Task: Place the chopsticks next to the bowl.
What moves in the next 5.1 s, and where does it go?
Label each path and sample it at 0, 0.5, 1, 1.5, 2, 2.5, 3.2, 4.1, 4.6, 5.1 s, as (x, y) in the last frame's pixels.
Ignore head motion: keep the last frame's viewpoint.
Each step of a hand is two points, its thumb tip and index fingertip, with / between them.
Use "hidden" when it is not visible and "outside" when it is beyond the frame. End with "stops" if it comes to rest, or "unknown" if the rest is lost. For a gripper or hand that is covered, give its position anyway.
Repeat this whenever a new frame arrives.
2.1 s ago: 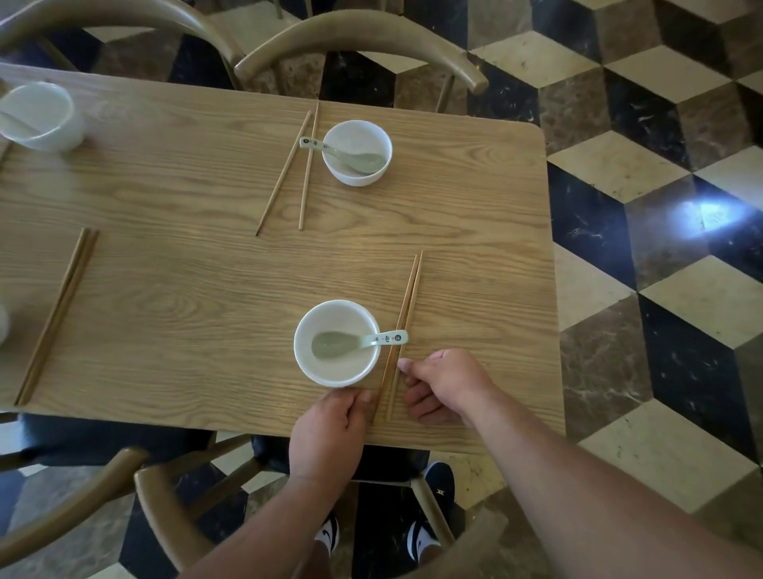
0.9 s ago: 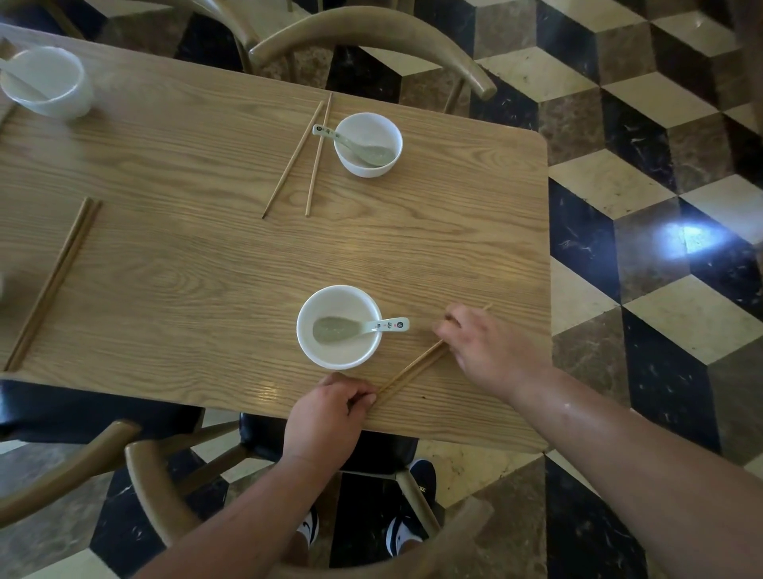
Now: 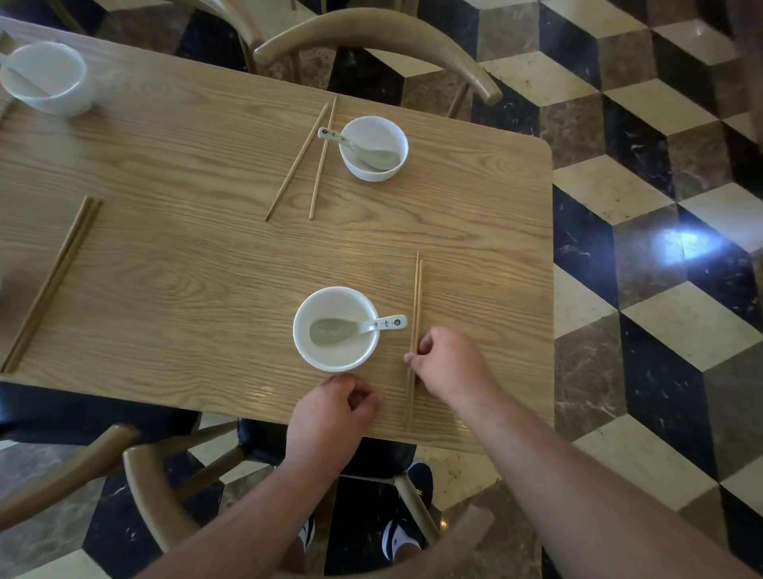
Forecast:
pair of wooden chopsticks: (414, 339) (392, 336) (390, 339) (391, 340) (388, 340) (386, 338) (385, 342) (385, 342) (385, 342) hidden
white bowl with green spoon: (336, 328) (336, 328) (336, 328) (336, 328) (336, 328) (336, 328) (336, 328) (339, 345) (340, 324) (340, 324)
left hand: (376, 390)/(368, 396) (375, 389)/(372, 393) (373, 394)/(371, 397) (368, 398)/(361, 409) (368, 399)/(366, 400) (368, 398)/(366, 400) (295, 320)/(278, 312) (304, 331)/(282, 303) (736, 396)/(663, 291) unknown
right hand: (406, 355)/(420, 355) (381, 381)/(390, 392) (383, 381)/(392, 389) (384, 378)/(391, 389) (384, 378)/(392, 389) (384, 378)/(392, 391) (395, 304)/(395, 301) (392, 334)/(395, 346) outside unknown

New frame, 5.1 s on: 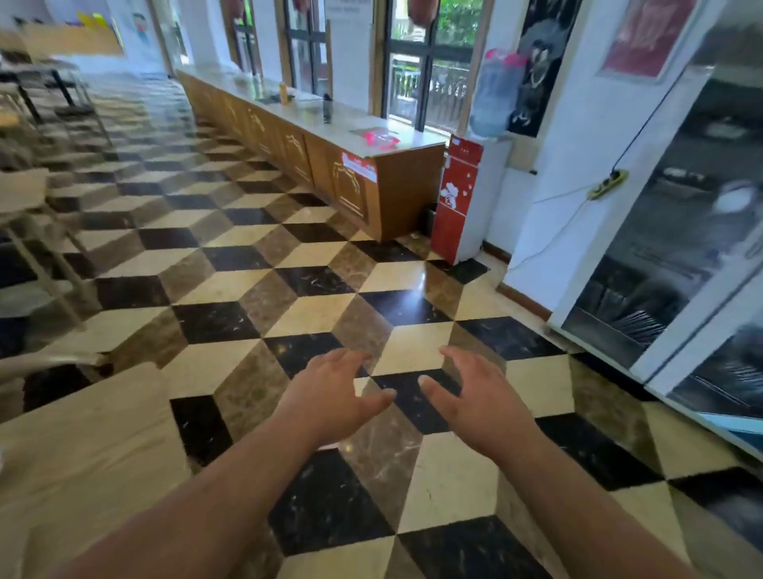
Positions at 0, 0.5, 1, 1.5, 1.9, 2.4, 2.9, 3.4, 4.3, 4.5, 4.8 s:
left hand: (401, 384)/(373, 346) (425, 332)/(400, 305) (303, 283)/(285, 277) (231, 244)/(209, 242) (185, 235)/(158, 243) (78, 221)/(51, 230) outside outside outside outside outside
right hand: (422, 373)/(442, 341) (440, 319)/(453, 302) (331, 268)/(342, 259) (256, 232)/(261, 230) (207, 222)/(208, 224) (99, 203)/(101, 205) outside outside outside outside outside

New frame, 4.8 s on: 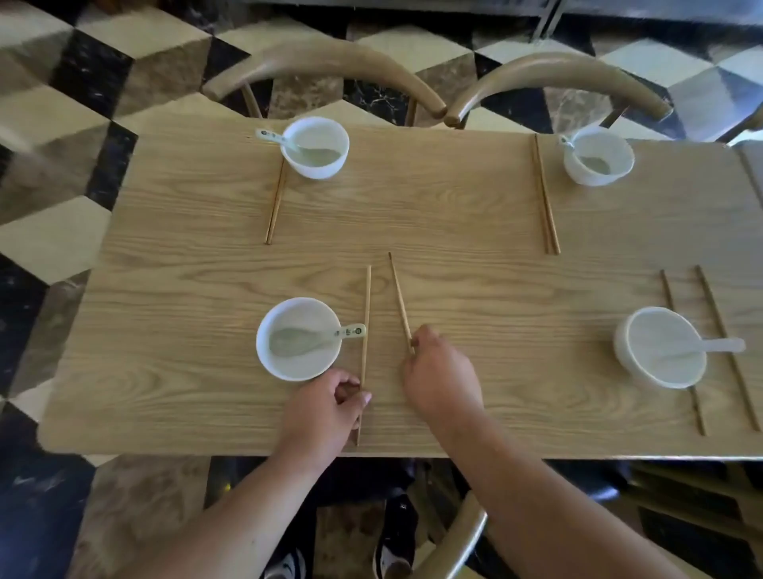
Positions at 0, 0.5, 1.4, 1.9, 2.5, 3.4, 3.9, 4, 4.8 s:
wooden chopstick: (364, 355) (365, 351) (385, 353) (444, 348) (360, 344) (367, 342) (367, 341) (369, 342) (374, 338)
wooden chopstick: (407, 328) (443, 330) (391, 352) (444, 344) (372, 344) (376, 344) stops
left hand: (365, 396)/(361, 391) (364, 389)/(362, 386) (365, 389)/(365, 385) (368, 387)/(349, 401) (366, 386)/(360, 394) stops
right hand: (418, 355)/(415, 347) (490, 330)/(467, 326) (400, 323)/(389, 326) (476, 358)/(480, 363) (378, 374)/(386, 382) (380, 383)/(379, 389) (380, 383)/(385, 391) (376, 380)/(382, 390) (373, 380)/(380, 386)

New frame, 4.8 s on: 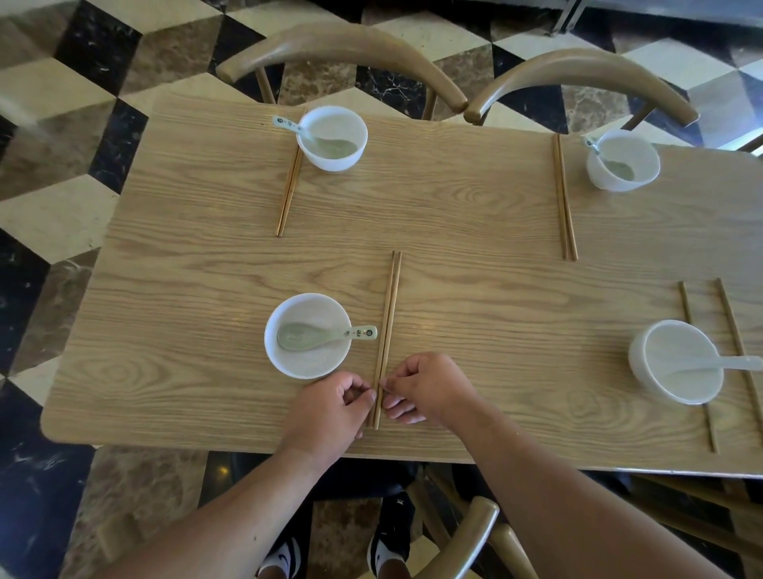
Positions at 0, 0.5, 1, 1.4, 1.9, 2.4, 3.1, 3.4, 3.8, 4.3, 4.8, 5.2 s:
left hand: (371, 392)/(370, 393) (371, 392)/(372, 394) (373, 390)/(371, 394) (285, 368)/(274, 392) (279, 361)/(279, 332) (281, 360)/(283, 372) (514, 418)/(522, 440) (640, 416)/(640, 408) (672, 368)/(633, 337) (656, 374)/(628, 353) (749, 426)/(740, 430) (729, 410)/(726, 419)
right hand: (382, 383)/(389, 389) (379, 381)/(387, 388) (379, 380)/(387, 389) (382, 319)/(385, 321) (358, 345)/(348, 332) (417, 353)/(414, 362) (643, 441)/(638, 455) outside (743, 358)/(722, 344) (727, 358)/(713, 354) outside outside

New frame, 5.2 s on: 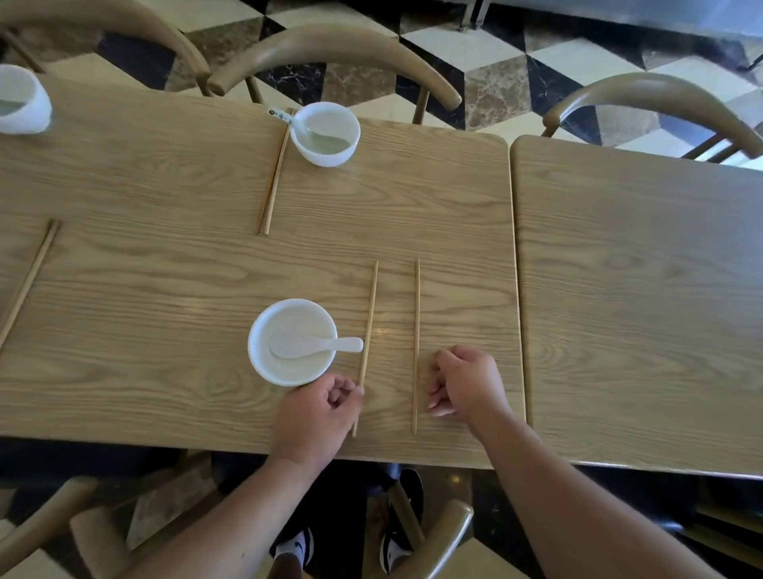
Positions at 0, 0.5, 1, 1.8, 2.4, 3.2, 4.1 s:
wooden chopstick: (416, 345) (405, 344) (372, 345) (444, 337) (377, 349) (421, 336) (379, 353)
right hand: (442, 363)/(433, 372) (403, 369)/(408, 367) (369, 374)/(377, 384) (485, 360)/(460, 348) (396, 346)/(401, 341) (445, 352)/(430, 340) (384, 371)/(389, 369)

